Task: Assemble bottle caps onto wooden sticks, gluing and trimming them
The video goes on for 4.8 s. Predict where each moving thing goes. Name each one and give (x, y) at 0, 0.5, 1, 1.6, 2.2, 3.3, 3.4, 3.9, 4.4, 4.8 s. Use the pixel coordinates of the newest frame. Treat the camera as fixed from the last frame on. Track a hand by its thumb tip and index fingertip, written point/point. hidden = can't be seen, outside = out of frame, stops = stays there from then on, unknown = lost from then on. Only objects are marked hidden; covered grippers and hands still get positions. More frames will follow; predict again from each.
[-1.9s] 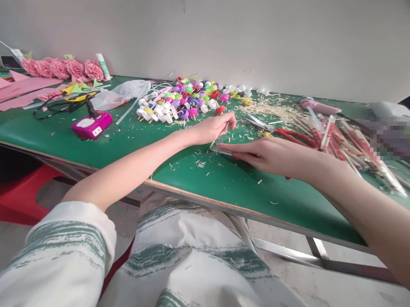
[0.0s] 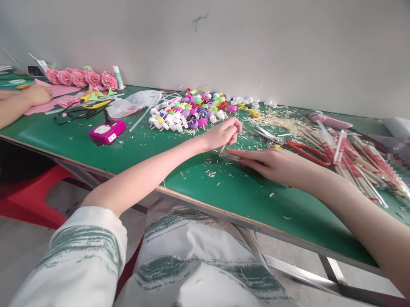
red utility knife: (256, 165) (259, 163) (259, 163) (262, 164) (261, 168) (255, 168) (256, 168) (252, 167) (268, 153) (259, 155)
short wooden stick: (224, 147) (224, 146) (232, 141) (234, 143) (233, 144) (228, 143) (227, 144) (224, 144) (221, 132) (245, 140)
left hand: (235, 128)/(238, 134) (235, 127)/(236, 133) (240, 130)/(234, 135) (244, 133)/(238, 137) (242, 132)/(238, 138) (241, 130)/(235, 137) (240, 130)/(235, 137) (235, 128)/(232, 135) (232, 117)/(226, 124) (264, 132)/(253, 136)
right hand: (242, 161)/(227, 154) (246, 159)/(229, 149) (250, 159)/(232, 149) (253, 159)/(236, 151) (250, 162)/(233, 154) (251, 160)/(232, 152) (250, 160)/(232, 152) (251, 159)/(230, 153) (262, 145)/(247, 134) (252, 143)/(249, 143)

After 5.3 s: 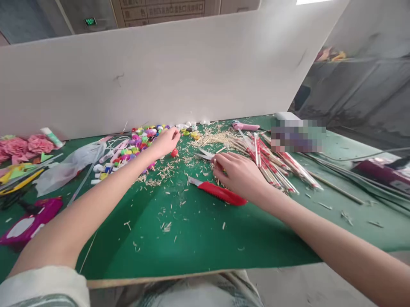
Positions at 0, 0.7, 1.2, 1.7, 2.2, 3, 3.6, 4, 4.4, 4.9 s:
white bottle cap: hidden hidden (185, 117) (199, 143) (177, 178) (172, 200) (170, 190) stops
left hand: (178, 134)/(179, 139) (178, 125)/(176, 126) (183, 115)/(179, 115) (205, 141)/(199, 144) (177, 181)/(180, 176) (172, 203)/(177, 194) (167, 194)/(176, 186) (166, 191)/(175, 187) (170, 194)/(176, 184) (168, 194)/(176, 187)
right hand: (215, 164)/(214, 168) (208, 166)/(214, 172) (213, 162)/(217, 168) (219, 157)/(220, 167) (223, 153)/(226, 163) (247, 144)/(242, 143) (316, 125)/(331, 102) (357, 162)/(380, 131) (305, 172)/(309, 173) (297, 161)/(305, 170)

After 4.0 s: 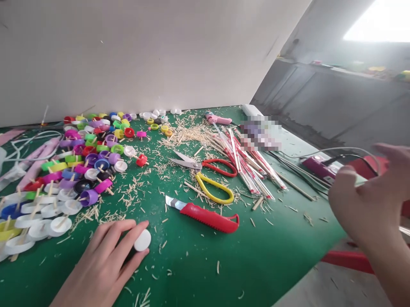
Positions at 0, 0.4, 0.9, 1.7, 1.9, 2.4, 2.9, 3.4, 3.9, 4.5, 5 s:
white bottle cap: (142, 240) (144, 236) (145, 238) (147, 235) (148, 234) (159, 225) (159, 224) (161, 226) stops
long metal nail: hidden hidden hidden (270, 167) hidden hidden hidden hidden (152, 229) stops
left hand: (137, 248)/(150, 231) (143, 246)/(152, 225) (141, 247)/(151, 228) (140, 242)/(153, 223) (142, 237)/(155, 223) (157, 229)/(167, 214) (157, 229)/(159, 217) (158, 232)/(158, 228) (159, 231)/(158, 234) (160, 233)/(157, 234) (165, 235)/(159, 230)
right hand: (334, 179)/(356, 150) (285, 185)/(282, 180) (276, 171)/(279, 178) (264, 165)/(267, 168) (220, 168)/(232, 195) (203, 159)/(204, 182) (172, 177)/(176, 190) (156, 199)/(157, 207) (158, 204)/(159, 212) (161, 204)/(161, 213) (160, 206)/(163, 214)

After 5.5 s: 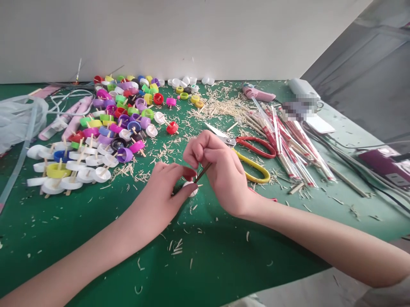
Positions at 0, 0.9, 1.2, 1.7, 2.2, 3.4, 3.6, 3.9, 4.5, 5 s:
long metal nail: (203, 172) (199, 178) (202, 178) (203, 166) (185, 158) (175, 157) (175, 158) (175, 156) (175, 152) (173, 152)
left hand: (197, 182)/(196, 185) (171, 166)/(175, 177) (190, 180)/(196, 177) (199, 174)/(200, 178) (190, 161)/(188, 166) (182, 157)/(180, 163) (181, 157)/(179, 160) (180, 156)/(180, 156) (183, 155)/(179, 154) (182, 153)/(177, 152)
right hand: (202, 154)/(205, 159) (198, 158)/(195, 167) (199, 157)/(196, 162) (207, 139)/(195, 141) (204, 178)/(198, 179) (206, 131)/(212, 142) (214, 120)/(220, 134) (194, 161)/(192, 159) (183, 169)/(182, 175) (188, 166)/(186, 171)

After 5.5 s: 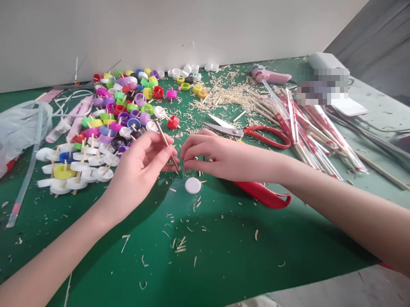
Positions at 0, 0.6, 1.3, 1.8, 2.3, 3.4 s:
long metal nail: (168, 148) (168, 150) (171, 152) (176, 155) (174, 155) (185, 158)
left hand: (177, 146)/(174, 145) (175, 149)/(174, 148) (178, 152)/(177, 151) (183, 153)/(180, 151) (181, 154)/(180, 153) (192, 160)/(191, 158)
right hand: (185, 166)/(184, 175) (193, 131)/(195, 144) (201, 142)/(203, 141) (183, 156)/(186, 167) (236, 86)/(231, 96) unknown

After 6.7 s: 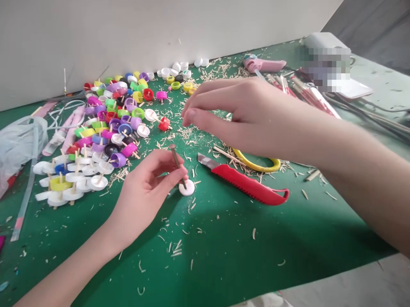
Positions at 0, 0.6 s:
long metal nail: (179, 168) (184, 177)
left hand: (187, 167)/(180, 166) (187, 170)/(189, 176)
right hand: (190, 113)/(195, 135) (122, 117)/(160, 143)

